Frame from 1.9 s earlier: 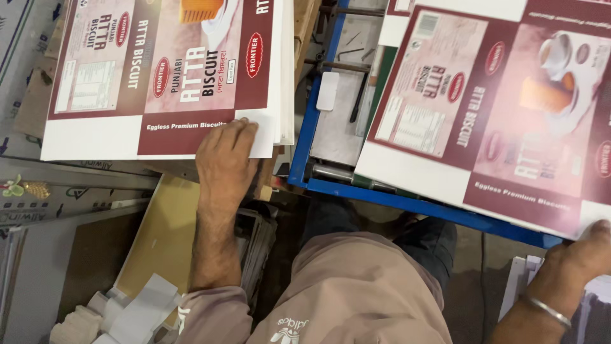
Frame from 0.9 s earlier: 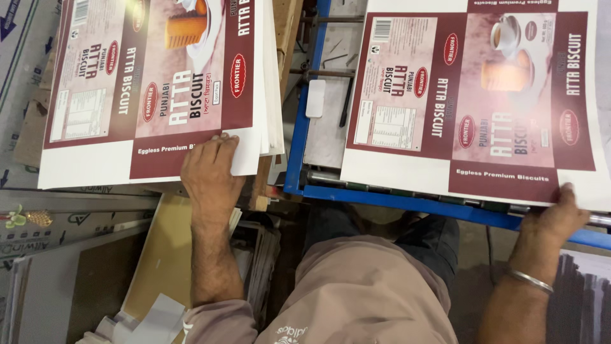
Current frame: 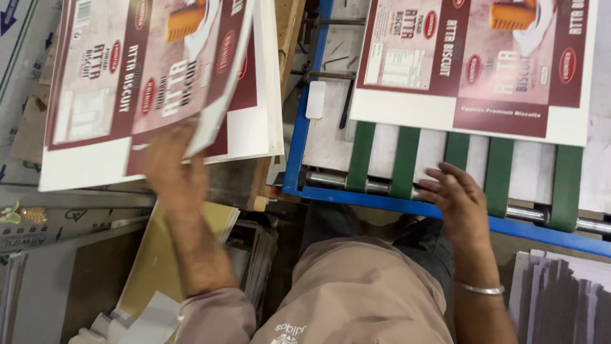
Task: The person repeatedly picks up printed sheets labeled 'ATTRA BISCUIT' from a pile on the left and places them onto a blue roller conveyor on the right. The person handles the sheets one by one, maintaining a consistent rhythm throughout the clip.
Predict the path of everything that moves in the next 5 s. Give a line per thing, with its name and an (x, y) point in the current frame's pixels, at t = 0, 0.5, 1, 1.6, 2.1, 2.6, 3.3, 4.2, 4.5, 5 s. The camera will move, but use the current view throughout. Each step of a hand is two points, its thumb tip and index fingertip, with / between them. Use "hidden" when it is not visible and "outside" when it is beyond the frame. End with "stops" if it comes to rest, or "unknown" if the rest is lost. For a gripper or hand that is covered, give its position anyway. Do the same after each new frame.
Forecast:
printed biscuit carton sheet: (143, 72) (318, 89) (477, 95) (461, 123) (475, 83) (471, 34) (471, 34) (471, 34) hidden hidden
printed biscuit carton sheet: (246, 110) (246, 110) (246, 110) (148, 70) (151, 72) (139, 71) (245, 82) (481, 101) (463, 120) (464, 82)
printed biscuit carton sheet: hidden hidden hidden hidden hidden hidden (67, 83) (67, 83) (148, 72) (154, 73)
left hand: (206, 147)/(195, 122) (336, 209)/(327, 168) (238, 147)/(238, 128) (232, 147)/(232, 126) (236, 158)/(236, 135) (207, 154)/(204, 128) (357, 198)/(356, 155) (239, 146)/(238, 127) (231, 147)/(230, 129) (232, 156)/(234, 134)
right hand: (448, 177)/(440, 165) (456, 165)/(463, 148) (585, 184)/(593, 181) (560, 236)/(572, 226) (567, 177)/(577, 180) (518, 181)/(514, 175) (378, 166)/(370, 145) (591, 215)/(606, 222) (574, 237)/(587, 222) (586, 178)/(594, 182)

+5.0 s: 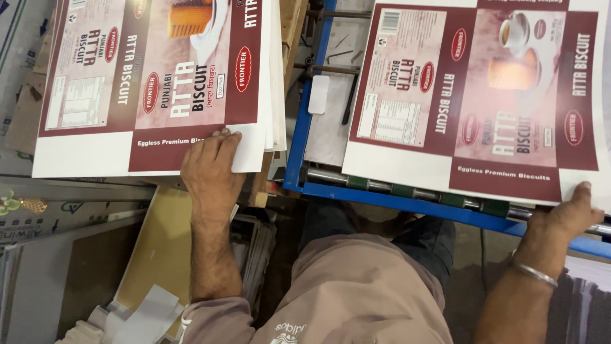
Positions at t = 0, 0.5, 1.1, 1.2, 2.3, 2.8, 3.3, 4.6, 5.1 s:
printed biscuit carton sheet: (477, 91) (486, 43) (486, 43) (486, 43) (486, 43) hidden hidden hidden hidden
printed biscuit carton sheet: (155, 69) (144, 68) (221, 84) (259, 84) (474, 130) (479, 97) (483, 58) (579, 31) (579, 31)
printed biscuit carton sheet: hidden hidden (63, 80) (63, 80) (63, 80) (154, 59) (156, 63) (440, 70) (473, 115)
left hand: (234, 156)/(236, 134) (199, 157)/(200, 123) (312, 174)/(310, 142) (348, 192)/(348, 157) (236, 150)/(233, 132) (237, 149)/(235, 134) (237, 154)/(234, 134) (270, 152)/(255, 119) (231, 145)/(232, 121)
right hand: (586, 187)/(593, 191) (530, 186)/(525, 180) (386, 186)/(376, 161) (377, 184)/(368, 158) (570, 237)/(584, 230) (575, 192)/(588, 192) (547, 149)/(542, 141) (539, 160)/(558, 150) (553, 225)/(567, 218)

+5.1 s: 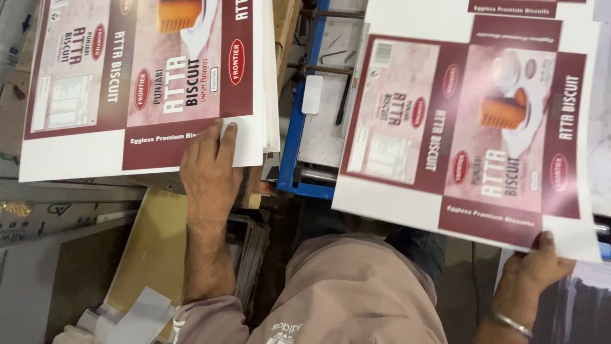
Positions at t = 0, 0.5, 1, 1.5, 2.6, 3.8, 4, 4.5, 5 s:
printed biscuit carton sheet: (473, 129) (473, 109) (481, 55) (481, 55) (481, 55) hidden hidden hidden hidden
printed biscuit carton sheet: (145, 67) (147, 68) (145, 63) (137, 65) (352, 95) (493, 78) (533, 49) stops
printed biscuit carton sheet: hidden hidden hidden hidden (129, 66) (154, 68) (151, 67) (148, 67) (354, 86)
left hand: (230, 154)/(232, 130) (233, 149)/(234, 132) (231, 167)/(232, 131) (233, 162)/(230, 130) (319, 185)/(310, 151) (236, 151)/(232, 132) (235, 153)/(231, 133) (222, 153)/(221, 117) (318, 185)/(303, 144)
right hand: (549, 234)/(563, 227) (559, 207)/(567, 205) (536, 184)/(530, 178) (499, 184)/(493, 177) (487, 157)/(498, 141) (547, 171)/(551, 165) (522, 176)/(516, 170) (441, 171)/(434, 156) (489, 161)/(501, 144)

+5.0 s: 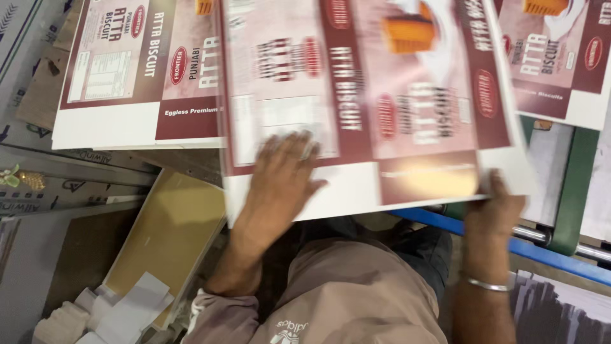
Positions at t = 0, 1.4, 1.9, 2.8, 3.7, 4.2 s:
printed biscuit carton sheet: (368, 91) (483, 110) (487, 80) (487, 80) (487, 80) hidden
printed biscuit carton sheet: (143, 55) (185, 52) (178, 54) (402, 88) (470, 148) (479, 113)
printed biscuit carton sheet: hidden hidden hidden (162, 39) (176, 46) (174, 54)
left hand: (328, 182)/(317, 143) (248, 141)/(250, 127) (249, 156)/(247, 127) (296, 166)/(283, 131) (256, 145)/(248, 125) (234, 144)/(220, 115)
right hand: (495, 170)/(507, 155) (576, 208)/(587, 203) (485, 199)/(476, 192) (508, 166)/(523, 154) (542, 257)/(550, 247) (552, 208)/(559, 203)

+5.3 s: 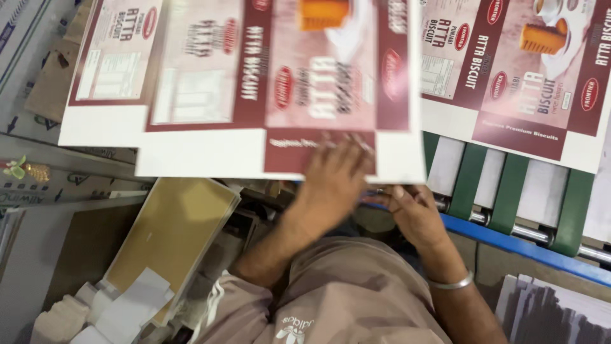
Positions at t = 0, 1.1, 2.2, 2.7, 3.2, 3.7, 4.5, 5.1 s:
printed biscuit carton sheet: (282, 67) (483, 139) (575, 64) (575, 64) (575, 64) (575, 64) hidden hidden
printed biscuit carton sheet: (110, 57) (110, 57) (204, 51) (285, 67) (438, 91) (501, 110) (494, 125) (508, 76)
printed biscuit carton sheet: hidden hidden hidden (203, 34) (203, 34) (203, 34) (219, 40) (199, 43)
left hand: (365, 180)/(366, 147) (248, 143)/(256, 119) (247, 155)/(248, 127) (333, 181)/(342, 148) (289, 142)/(273, 102) (259, 130)/(264, 113) (255, 139)/(255, 117) (212, 132)/(219, 101)
right hand: (399, 186)/(392, 162) (576, 264)/(596, 256) (521, 214)/(517, 207) (400, 194)/(390, 175) (538, 196)/(554, 185) (583, 229)/(596, 231) (572, 245)/(584, 242) (504, 213)/(496, 205)

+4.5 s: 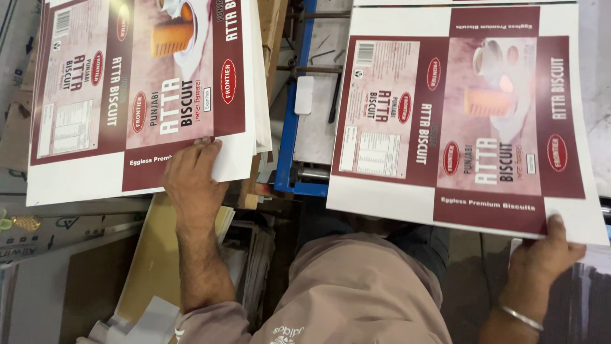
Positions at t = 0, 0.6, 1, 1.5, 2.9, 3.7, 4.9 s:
printed biscuit carton sheet: (458, 117) (463, 68) (463, 68) (463, 68) (463, 68) hidden hidden
printed biscuit carton sheet: (141, 86) (130, 85) (140, 85) (313, 86) (453, 115) outside outside
printed biscuit carton sheet: hidden (234, 116) (234, 116) (234, 116) (139, 88) (139, 82) (123, 78)
left hand: (222, 162)/(218, 141) (174, 164)/(175, 132) (189, 160)/(188, 129) (329, 199)/(318, 158) (216, 157)/(210, 141) (219, 171)/(214, 142) (162, 154)/(157, 133)
right hand: (557, 218)/(569, 213) (488, 194)/(480, 186) (441, 184)/(434, 173) (415, 155)/(417, 140) (555, 213)/(564, 203) (532, 165)/(520, 164) (435, 189)/(428, 183)

